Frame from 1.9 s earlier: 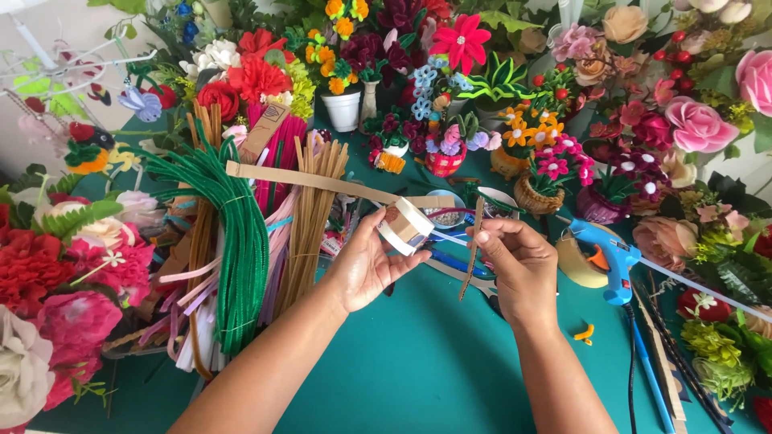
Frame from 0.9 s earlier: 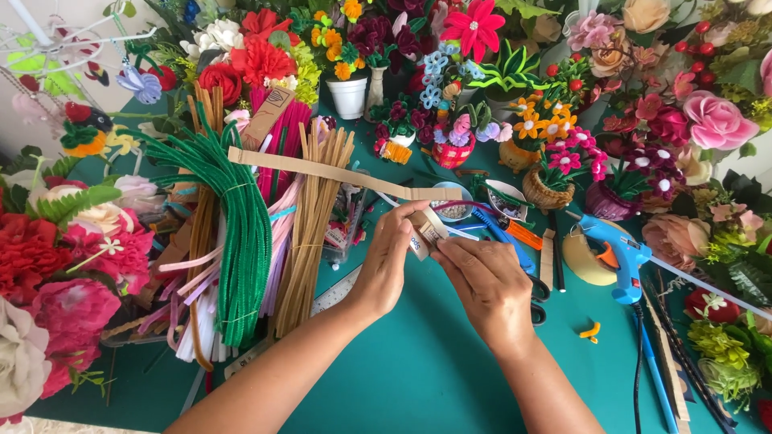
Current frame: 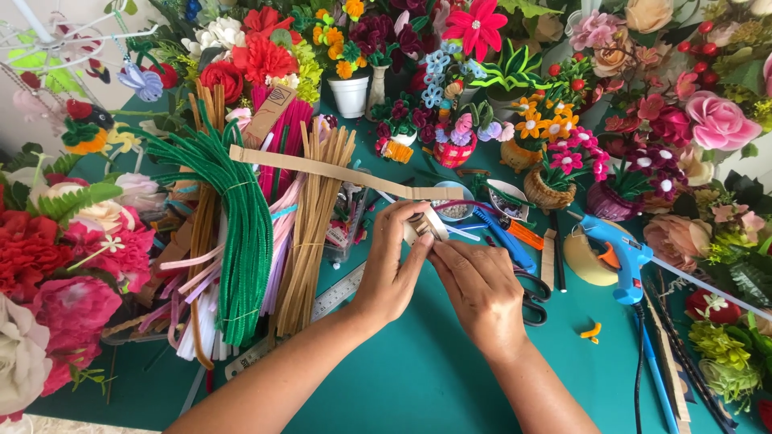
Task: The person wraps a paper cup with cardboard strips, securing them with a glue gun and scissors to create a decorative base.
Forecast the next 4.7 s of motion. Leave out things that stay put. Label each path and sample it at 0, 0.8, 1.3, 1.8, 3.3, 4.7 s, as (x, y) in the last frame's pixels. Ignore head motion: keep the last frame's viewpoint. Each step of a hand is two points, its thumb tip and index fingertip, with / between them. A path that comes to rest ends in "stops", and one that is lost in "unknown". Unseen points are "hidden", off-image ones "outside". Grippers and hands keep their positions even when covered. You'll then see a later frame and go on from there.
white paper cup: (425, 227) (419, 228) (416, 229) (416, 230) (407, 227) (414, 233)
short cardboard strip with dark print: (421, 224) (415, 225) (412, 226) (411, 227) (405, 232) (409, 243)
left hand: (425, 235)/(428, 206) (412, 228)/(423, 211) (410, 231)/(421, 215) (408, 230)/(419, 216) (377, 212)/(391, 197) (382, 211)/(411, 205)
right hand: (436, 251)/(435, 247) (429, 255)/(429, 250) (422, 264)/(427, 252) (422, 266)/(425, 253) (440, 251)/(435, 250) (445, 257)/(435, 258)

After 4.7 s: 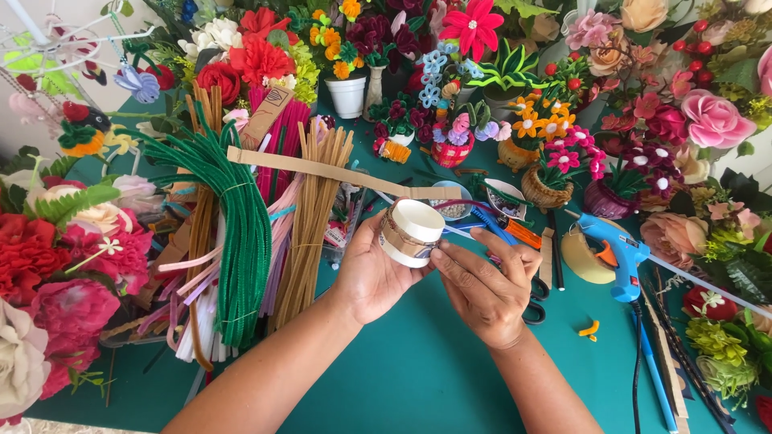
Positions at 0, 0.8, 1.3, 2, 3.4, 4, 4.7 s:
white paper cup: (411, 233) (413, 262) (413, 275) (444, 249) (440, 240) (439, 240) (351, 350)
short cardboard strip with dark print: (407, 242) (404, 265) (405, 275) (444, 245) (439, 236) (437, 234) (355, 343)
left hand: (379, 210)/(409, 205) (402, 231)/(423, 227) (408, 242)/(425, 225) (433, 250)/(435, 199) (443, 253)/(433, 206) (443, 251)/(433, 206) (341, 376)/(370, 293)
right hand: (442, 257)/(432, 257) (426, 280)/(438, 229) (415, 301)/(422, 242) (441, 280)/(446, 236) (442, 252)/(437, 234) (439, 251)/(438, 234) (456, 194)/(453, 187)

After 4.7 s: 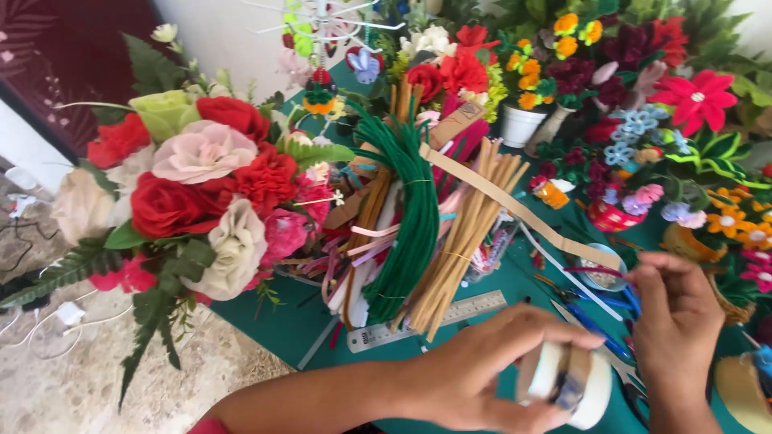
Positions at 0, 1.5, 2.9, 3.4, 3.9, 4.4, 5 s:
white paper cup: (564, 383) (430, 344) (573, 264) (567, 268) (557, 265) (559, 266) (542, 237)
short cardboard strip with dark print: (572, 379) hidden (570, 258) (561, 260) (548, 257) (549, 257) (544, 243)
cardboard strip with red print: hidden (407, 120) (608, 298) (589, 294) (582, 291) (580, 289) (721, 286)
left hand: (557, 404)/(593, 337) (420, 344)/(449, 332) (585, 267)/(565, 227) (575, 275)/(558, 234) (566, 269)/(548, 235) (561, 260)/(552, 234) (541, 231)/(526, 202)
right hand: (646, 266)/(643, 257) (438, 99)/(429, 117) (599, 308)/(608, 326) (590, 307)/(597, 299) (594, 315)/(603, 301) (597, 313)/(604, 303) (716, 319)/(709, 307)

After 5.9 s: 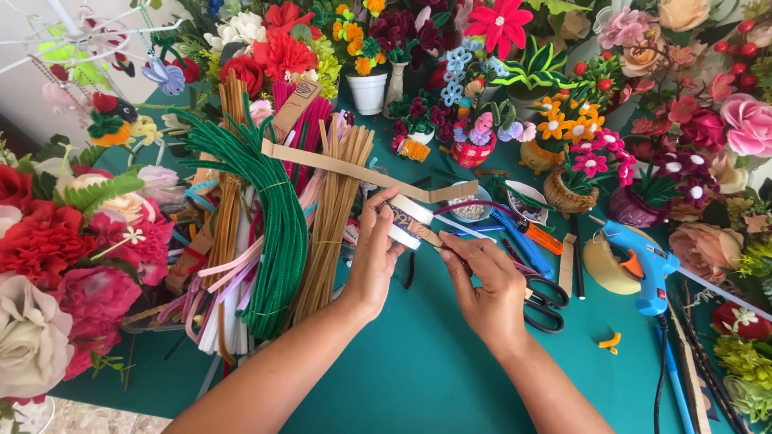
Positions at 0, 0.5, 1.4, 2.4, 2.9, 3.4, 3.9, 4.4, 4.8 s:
white paper cup: (404, 222) (404, 221) (416, 227) (411, 239) (410, 233) (413, 234) (415, 237) (424, 239) (426, 239)
short cardboard strip with dark print: (398, 218) (395, 215) (409, 226) (392, 240) (389, 230) (395, 234) (398, 238) (410, 246) (415, 247)
cardboard strip with red print: (431, 236) (432, 239) (443, 242) (436, 256) (436, 246) (438, 251) (442, 254) (452, 259) (452, 259)
left hand: (384, 210)/(394, 191) (415, 220)/(400, 188) (390, 203)/(413, 193) (384, 211)/(428, 221) (377, 206)/(410, 215) (383, 210)/(407, 208) (389, 216)/(407, 209) (403, 225)/(414, 206) (406, 226)/(415, 207)
right hand: (446, 249)/(440, 233) (444, 248)/(439, 234) (451, 248)/(454, 234) (447, 262)/(449, 251) (455, 248)/(451, 240) (446, 255)/(445, 250) (450, 254)/(448, 256) stops

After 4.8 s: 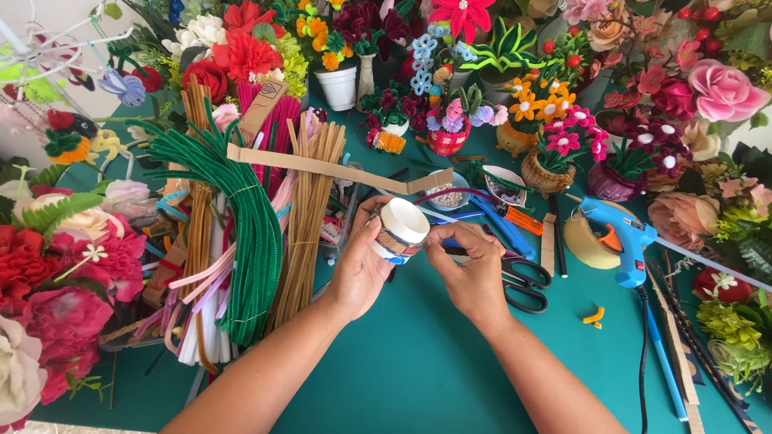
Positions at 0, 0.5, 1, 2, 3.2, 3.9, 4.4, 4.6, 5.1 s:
white paper cup: (399, 231) (389, 224) (350, 200) (390, 225) (377, 212) stops
short cardboard strip with dark print: (388, 240) (380, 230) (353, 207) (393, 228) (374, 211) stops
cardboard strip with red print: (411, 250) (396, 247) (393, 262) (408, 275) stops
blue glue gun: (624, 233) (624, 233) (624, 233) (641, 226) (453, 265) stops
left hand: (376, 219)/(387, 199) (363, 209)/(375, 196) (327, 200)/(327, 179) (372, 221)/(379, 203) (370, 215)/(370, 190) stops
right hand: (427, 243)/(427, 244) (423, 242)/(422, 243) (440, 260)/(440, 271) (640, 244)/(622, 256) (455, 300)/(471, 254) (454, 298)/(466, 256) stops

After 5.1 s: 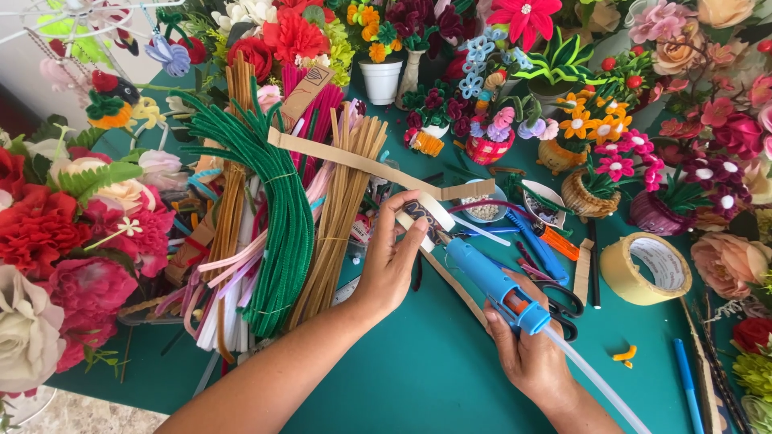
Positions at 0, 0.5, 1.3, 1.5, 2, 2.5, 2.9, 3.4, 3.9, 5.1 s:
left hand: (419, 225)/(420, 198) (411, 220)/(415, 195) (409, 218)/(416, 195) (402, 214)/(409, 194) (395, 209)/(409, 194) (387, 205)/(404, 194) (385, 203)/(413, 202) (387, 205)/(413, 203) (388, 205)/(415, 206) (387, 207)/(417, 212)
right hand: (489, 317)/(504, 278) (489, 316)/(505, 277) (488, 317)/(503, 285) (488, 316)/(505, 275) (487, 316)/(504, 274) (487, 316)/(504, 273) (495, 316)/(506, 281) (492, 314)/(505, 274) (491, 314)/(503, 277) (500, 312)/(500, 303)

